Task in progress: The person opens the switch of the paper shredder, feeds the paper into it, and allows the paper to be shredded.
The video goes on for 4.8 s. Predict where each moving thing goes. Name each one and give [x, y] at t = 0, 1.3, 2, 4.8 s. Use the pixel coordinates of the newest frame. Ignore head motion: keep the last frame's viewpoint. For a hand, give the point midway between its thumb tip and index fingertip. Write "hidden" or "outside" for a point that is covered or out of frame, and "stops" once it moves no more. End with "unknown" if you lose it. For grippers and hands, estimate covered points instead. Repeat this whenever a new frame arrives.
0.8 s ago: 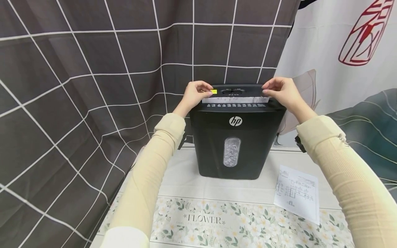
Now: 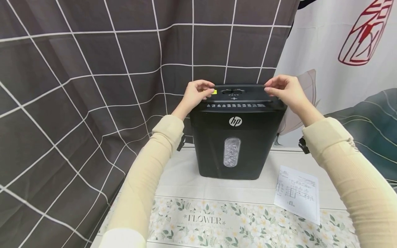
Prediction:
printed paper sheet: [298, 194] [298, 194] [298, 194] [279, 201]
left hand: [216, 88] [250, 137] [262, 173] [257, 200]
right hand: [268, 88] [304, 121] [319, 155] unknown

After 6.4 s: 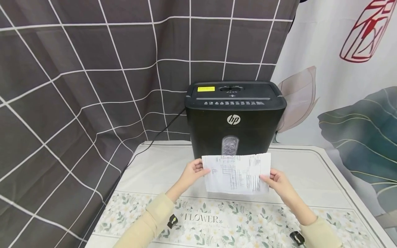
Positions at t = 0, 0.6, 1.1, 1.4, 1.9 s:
printed paper sheet: [236, 174] [233, 158] [231, 142] [233, 127] [235, 97]
left hand: [212, 168] [211, 159] [207, 145] [206, 129] [206, 98]
right hand: [263, 175] [259, 161] [262, 144] [264, 129] [267, 99]

